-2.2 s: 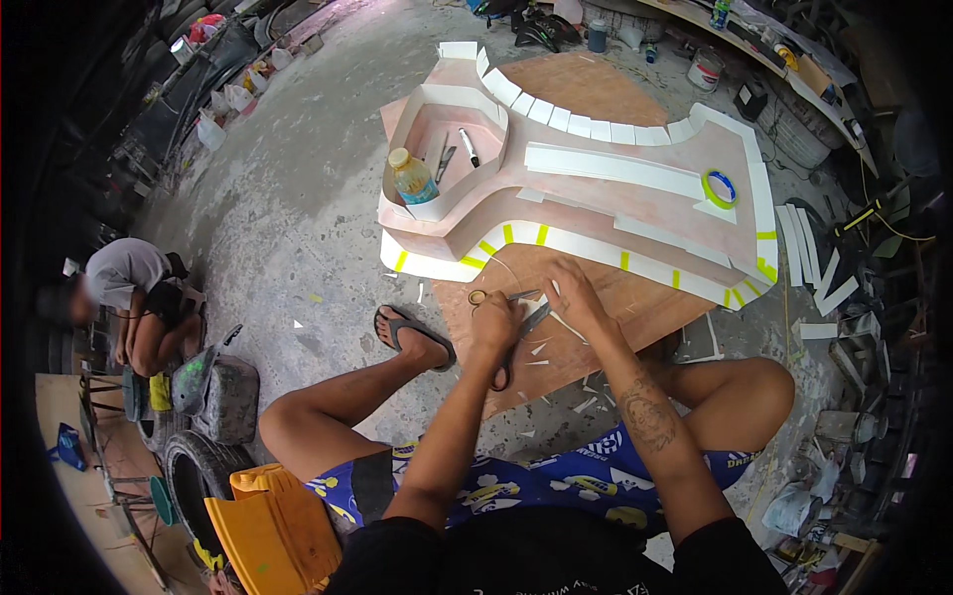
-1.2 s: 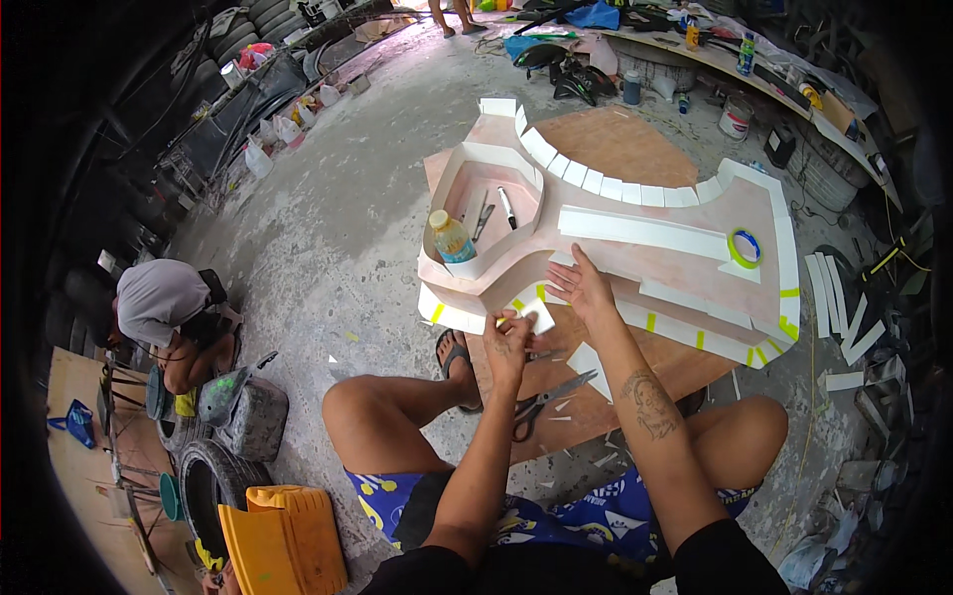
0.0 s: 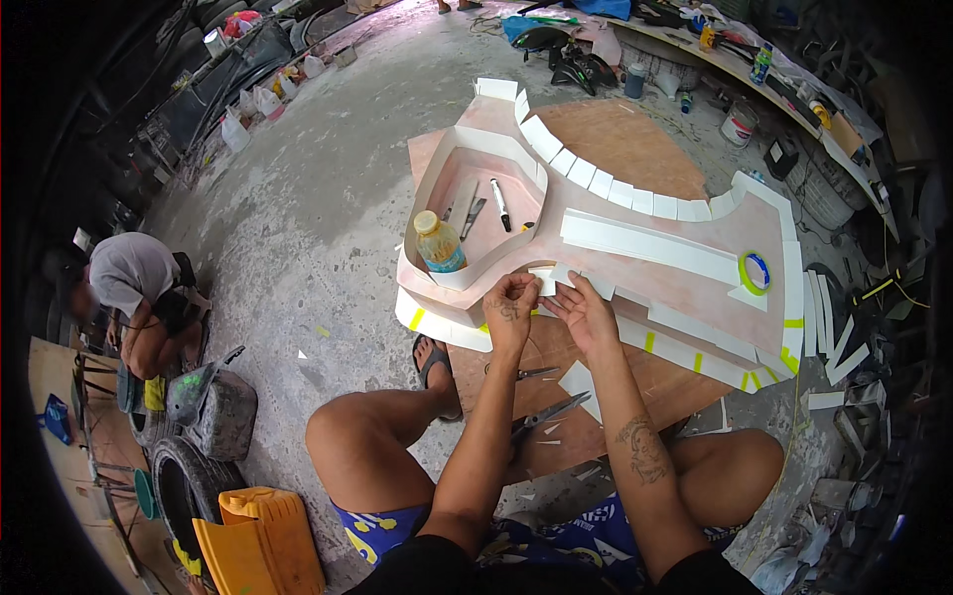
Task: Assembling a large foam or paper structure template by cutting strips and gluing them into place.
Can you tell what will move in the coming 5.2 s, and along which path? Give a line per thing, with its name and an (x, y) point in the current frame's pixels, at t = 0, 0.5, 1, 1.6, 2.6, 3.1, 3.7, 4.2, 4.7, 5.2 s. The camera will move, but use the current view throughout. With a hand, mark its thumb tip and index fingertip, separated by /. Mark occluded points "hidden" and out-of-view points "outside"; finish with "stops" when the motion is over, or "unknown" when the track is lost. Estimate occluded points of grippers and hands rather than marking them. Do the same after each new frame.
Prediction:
large black-handled scissors: (539, 419) (539, 419) (525, 419) (516, 431) (522, 425) (537, 434) (523, 430) (489, 432) stops
small white paper piece: (542, 281) (537, 315) (560, 339) (539, 339) (526, 358) (541, 363) (586, 346) (568, 357) (541, 308) (556, 281)
narrow white paper strip: hidden hidden hidden hidden hidden (560, 351) (568, 353) (569, 363) (569, 374) (569, 374)
left hand: (537, 281)/(530, 277) (508, 321)/(502, 318) (505, 439)/(493, 425) (516, 463)/(496, 444) (516, 457)/(510, 442) (526, 463)/(517, 453) (514, 436)/(503, 432) (554, 362)/(562, 343) (537, 307)/(540, 302) (551, 284)/(553, 277)
right hand: (571, 275)/(563, 276) (545, 316)/(548, 299) (573, 337)/(573, 317) (551, 337)/(550, 312) (540, 357)/(542, 322) (530, 348)/(523, 348) (574, 339)/(582, 338) (565, 332)/(555, 343) (572, 310)/(581, 290) (562, 290)/(562, 277)

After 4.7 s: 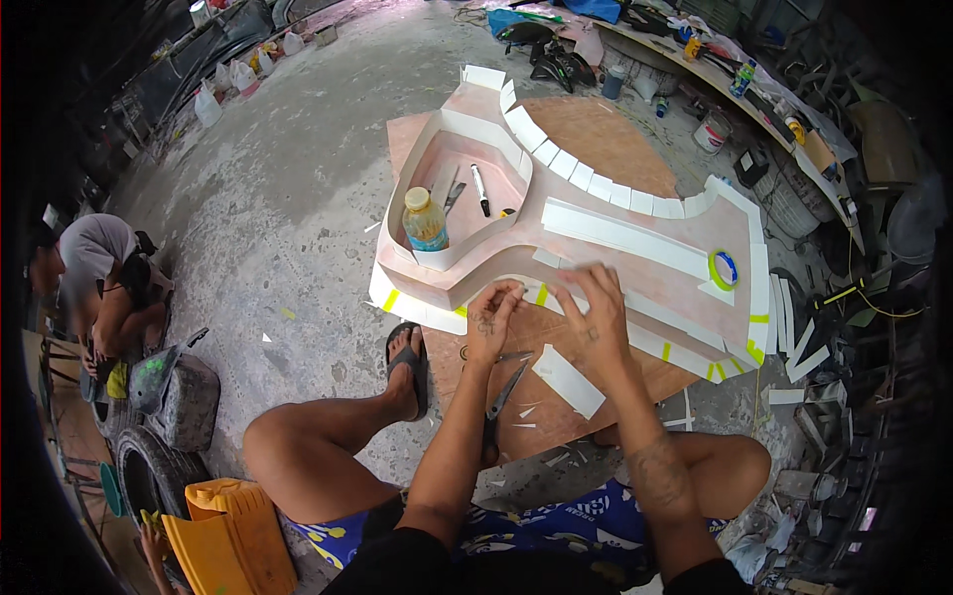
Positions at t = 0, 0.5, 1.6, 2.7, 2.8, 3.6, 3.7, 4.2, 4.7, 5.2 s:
small white paper piece: (521, 292) (537, 267) (535, 273) stops
left hand: (517, 291)/(520, 285) (530, 268)/(532, 263) (531, 274)/(531, 270) (532, 271)/(532, 268) (532, 271)/(531, 268) (532, 272)/(533, 270) (532, 271)/(533, 270) (532, 271)/(533, 271) (532, 271)/(533, 270) (536, 281)/(531, 272)
right hand: (555, 293)/(564, 274) (543, 274)/(545, 261) (540, 287)/(540, 275) stops

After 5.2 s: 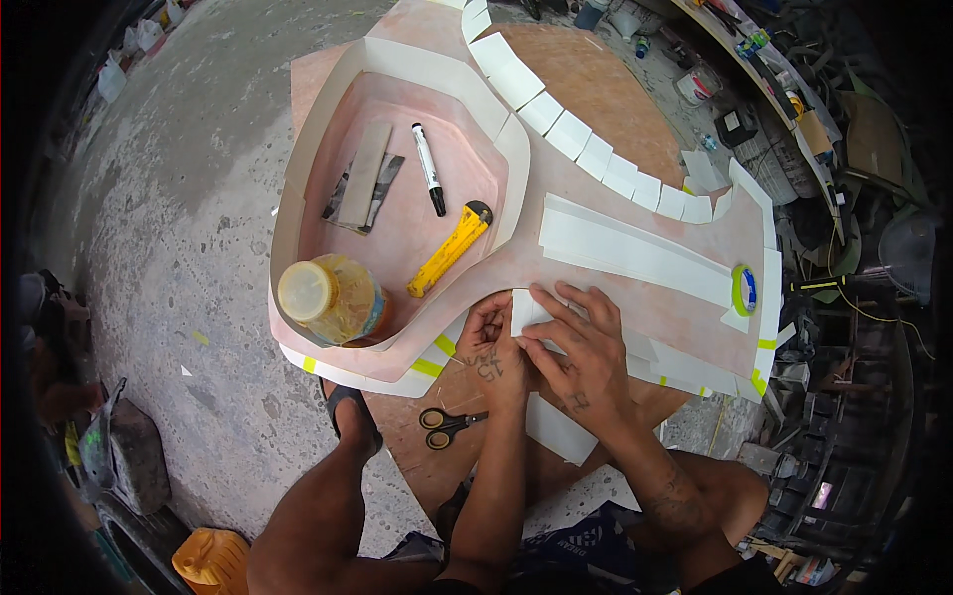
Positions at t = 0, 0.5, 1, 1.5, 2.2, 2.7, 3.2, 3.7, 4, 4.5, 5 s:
small white paper piece: (521, 311) (522, 310) (525, 308) (524, 309) (525, 310) (535, 305) (535, 298) (537, 291) stops
left hand: (517, 312)/(509, 298) (517, 311)/(510, 298) (513, 303)/(511, 297) (511, 300)/(510, 293) (512, 303)/(510, 297) (518, 294)/(517, 298) (520, 292)/(522, 295) (525, 288)/(527, 290) (529, 285)/(531, 288) (528, 282)/(533, 288) (529, 282)/(538, 299)
right hand: (533, 344)/(539, 334) (533, 342)/(539, 333) (534, 339)/(541, 315) (534, 341)/(538, 316) (534, 340)/(539, 317) (534, 335)/(541, 281) (546, 317)/(541, 281) (550, 298)/(540, 276) (550, 297)/(538, 273) (556, 300)/(540, 271) (556, 302)/(538, 272)

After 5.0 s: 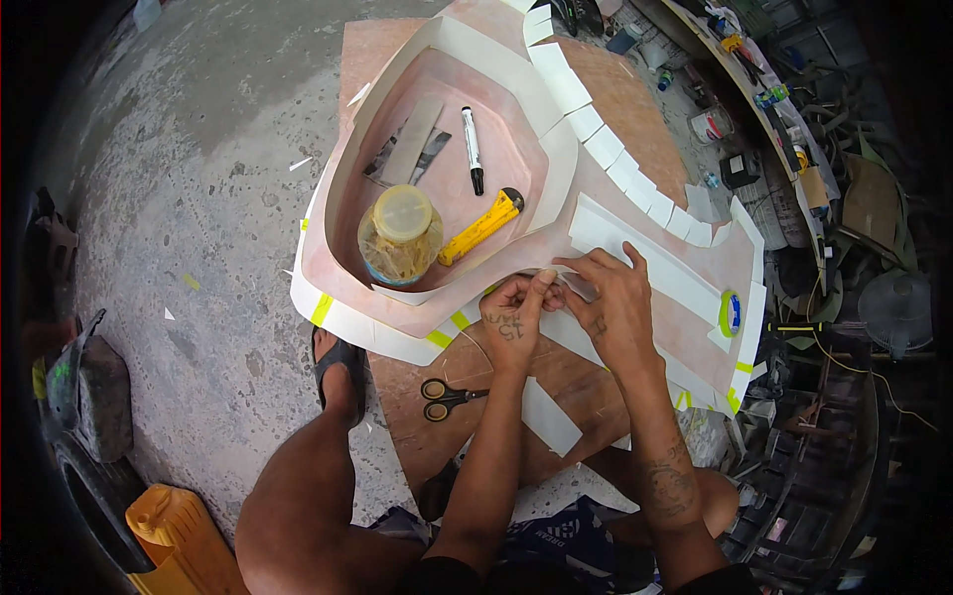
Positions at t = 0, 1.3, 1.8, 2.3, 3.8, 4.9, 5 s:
large black-handled scissors: (447, 476) (447, 476) (447, 476) (447, 476) (463, 469) (458, 497) (481, 493)
small white paper piece: (557, 274) (543, 275) (548, 283) (538, 282) (523, 261) stops
left hand: (546, 271)/(550, 288) (532, 290)/(538, 287) (544, 288)/(543, 282) (538, 282)/(538, 280) (448, 492)/(431, 472) (442, 512)/(422, 495) (455, 500)/(435, 482)
right hand: (572, 290)/(561, 260) (563, 305)/(565, 268) (565, 317)/(565, 275) (560, 353)/(553, 355) (565, 273)/(530, 261) (534, 249)/(517, 251) (527, 252)/(515, 253)

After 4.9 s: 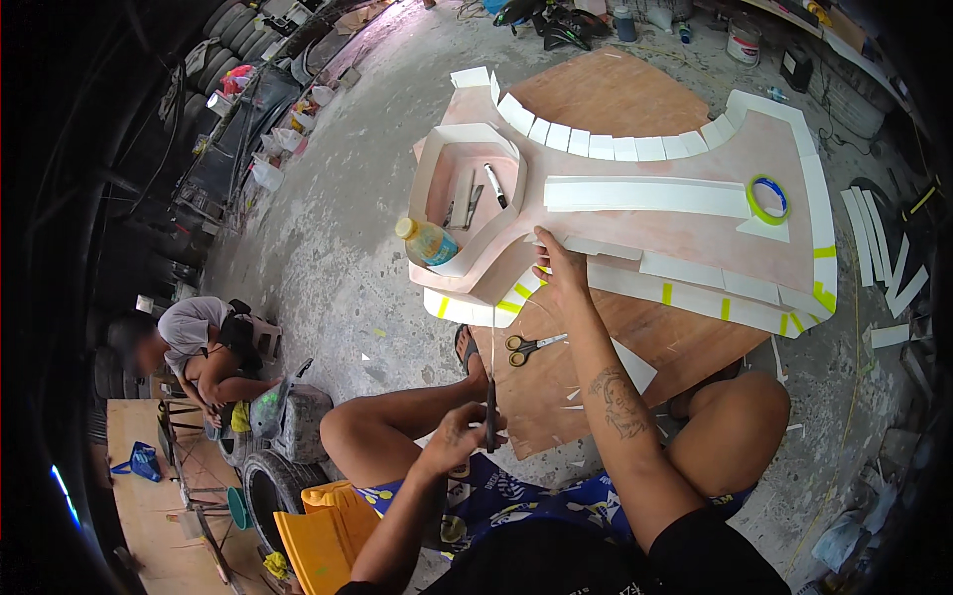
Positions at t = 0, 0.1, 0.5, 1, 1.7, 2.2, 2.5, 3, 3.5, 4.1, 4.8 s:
large black-handled scissors: (491, 394) (490, 378) (522, 328) (505, 343) (533, 322) (534, 314) (531, 311) stops
left hand: (499, 423)/(500, 421) (497, 403)/(503, 405) (526, 353)/(525, 364) (503, 361)/(511, 372) (531, 338)/(541, 349) (533, 331)/(543, 338) (529, 334)/(537, 340) (535, 321)/(534, 341) (533, 327)/(530, 342) (528, 329)/(529, 340) (523, 334)/(528, 341)
right hand: (537, 227)/(543, 235) (537, 231)/(542, 237) (545, 234)/(546, 240) (536, 241)/(546, 242) (545, 241)/(551, 243) stops

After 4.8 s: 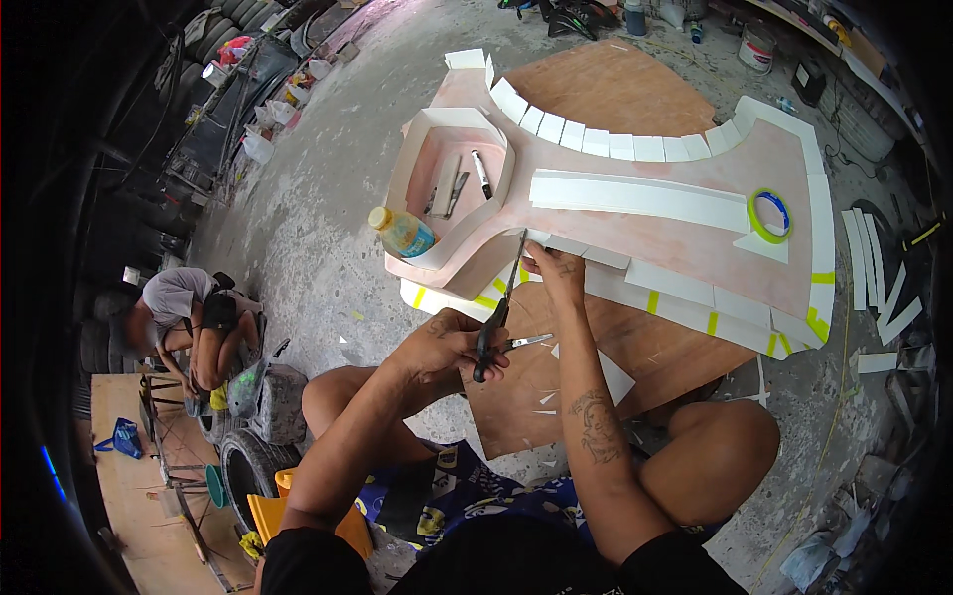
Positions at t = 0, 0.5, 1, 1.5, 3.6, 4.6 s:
large black-handled scissors: (500, 309) (505, 401) stops
narrow white paper strip: hidden hidden hidden hidden (575, 331) (530, 278)
left hand: (498, 337)/(503, 342) (503, 435)/(496, 435) (504, 405)/(495, 404) (496, 255)/(504, 261) (516, 346)/(516, 344) (523, 271)/(524, 259)
right hand: (530, 239)/(534, 234) (522, 227)/(526, 233) (521, 239)/(524, 239) (521, 247)/(520, 245) (578, 322)/(579, 304) (531, 286)/(530, 275)

